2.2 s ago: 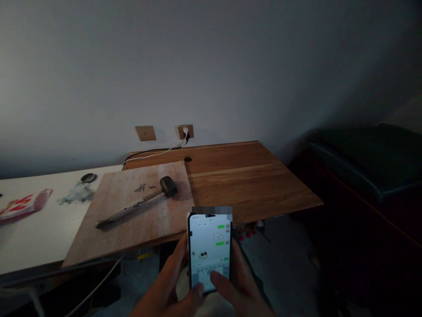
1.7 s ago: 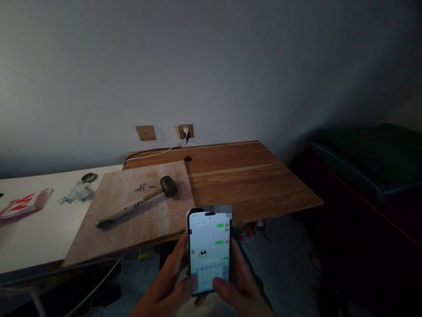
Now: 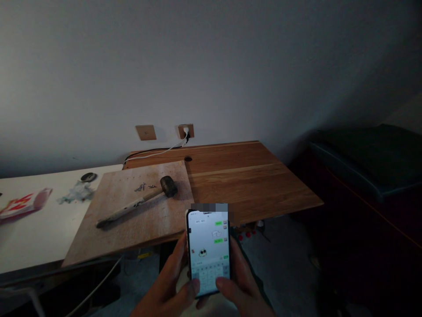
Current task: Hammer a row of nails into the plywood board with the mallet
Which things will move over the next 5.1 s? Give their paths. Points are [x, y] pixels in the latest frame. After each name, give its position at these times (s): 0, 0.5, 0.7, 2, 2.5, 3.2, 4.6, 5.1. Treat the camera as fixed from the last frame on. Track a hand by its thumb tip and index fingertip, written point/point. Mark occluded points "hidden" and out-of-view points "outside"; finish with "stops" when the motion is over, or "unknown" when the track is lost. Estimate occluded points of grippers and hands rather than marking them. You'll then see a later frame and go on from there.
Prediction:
left hand: [193, 279]/[190, 229] [192, 274]/[188, 229] [194, 283]/[191, 230] [195, 274]/[190, 227] [194, 268]/[196, 226] [187, 268]/[191, 227] [192, 259]/[186, 226] [193, 265]/[184, 232]
right hand: [220, 283]/[210, 234] [221, 288]/[208, 237] [221, 289]/[209, 235] [226, 266]/[209, 235] [228, 265]/[211, 234] [214, 283]/[209, 235] [216, 286]/[206, 240] [214, 288]/[206, 239]

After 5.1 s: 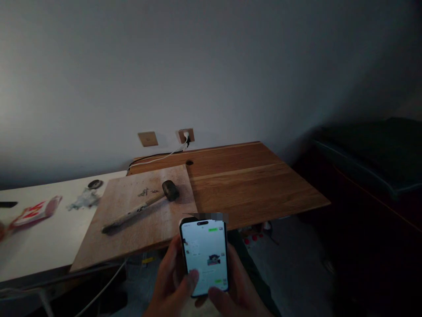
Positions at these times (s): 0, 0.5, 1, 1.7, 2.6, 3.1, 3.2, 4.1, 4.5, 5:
smartphone: [204, 258] [205, 255] [208, 253] stops
left hand: [193, 267]/[185, 235] [190, 267]/[185, 230] [200, 280]/[186, 229] [196, 283]/[191, 230] [198, 284]/[193, 228] [198, 272]/[195, 228] [197, 263]/[194, 228] [202, 259]/[196, 226] [200, 271]/[190, 225] [202, 272]/[189, 224]
right hand: [213, 291]/[206, 242] [203, 295]/[207, 238] [215, 289]/[210, 237] [216, 285]/[211, 239] [216, 290]/[212, 236] [228, 262]/[211, 239] [227, 266]/[210, 237] [224, 262]/[212, 238] [223, 264]/[212, 239] [221, 268]/[214, 238]

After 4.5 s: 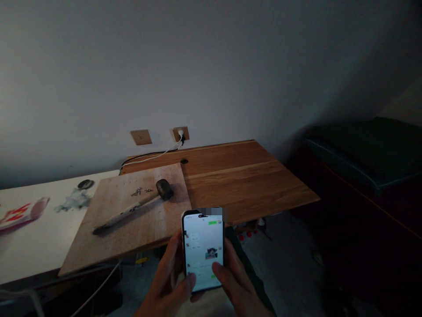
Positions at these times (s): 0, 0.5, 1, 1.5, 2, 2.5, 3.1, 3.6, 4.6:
left hand: [192, 271]/[183, 225] [194, 271]/[182, 224] [193, 270]/[182, 225] [189, 267]/[184, 227] [193, 266]/[186, 227] [195, 270]/[185, 227] [187, 264]/[185, 227] [187, 256]/[188, 226] unknown
right hand: [215, 263]/[205, 238] [213, 267]/[207, 237] [213, 274]/[204, 238] [211, 281]/[203, 240] [209, 276]/[203, 240] [209, 277]/[203, 239] [213, 280]/[203, 239] [217, 278]/[203, 240] [223, 309]/[201, 243]

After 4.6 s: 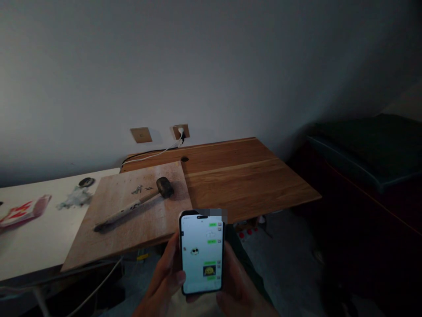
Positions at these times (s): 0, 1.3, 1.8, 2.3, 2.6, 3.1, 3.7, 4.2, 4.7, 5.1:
right hand: [222, 307]/[201, 241] [215, 288]/[201, 238] [219, 280]/[205, 237] [213, 284]/[201, 239] [214, 284]/[202, 239] [214, 286]/[203, 238] stops

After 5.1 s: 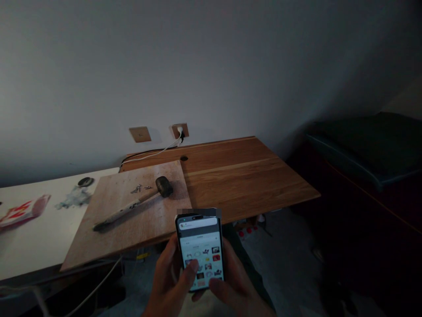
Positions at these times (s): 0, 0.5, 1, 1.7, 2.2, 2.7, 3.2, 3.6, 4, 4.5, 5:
smartphone: [200, 253] [200, 253] [204, 248] [208, 248] [204, 250] stops
left hand: [197, 254]/[192, 237] [198, 255]/[191, 239] [196, 265]/[182, 224] [198, 273]/[186, 226] [195, 276]/[175, 224] [194, 280]/[178, 227] [192, 277]/[181, 226] [194, 277]/[174, 228] [193, 275]/[179, 229] [186, 264]/[183, 226] [192, 280]/[184, 229]
right hand: [211, 284]/[200, 239] [212, 286]/[199, 238] [214, 273]/[205, 234] [218, 264]/[209, 231] [213, 287]/[206, 232] [218, 287]/[207, 233] [219, 277]/[208, 234] [220, 281]/[206, 233] [222, 283]/[207, 233] stops

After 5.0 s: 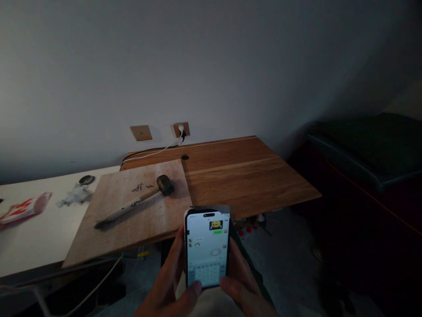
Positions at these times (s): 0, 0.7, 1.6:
right hand: [223, 283]/[208, 233] [218, 274]/[207, 231] [220, 274]/[209, 235]

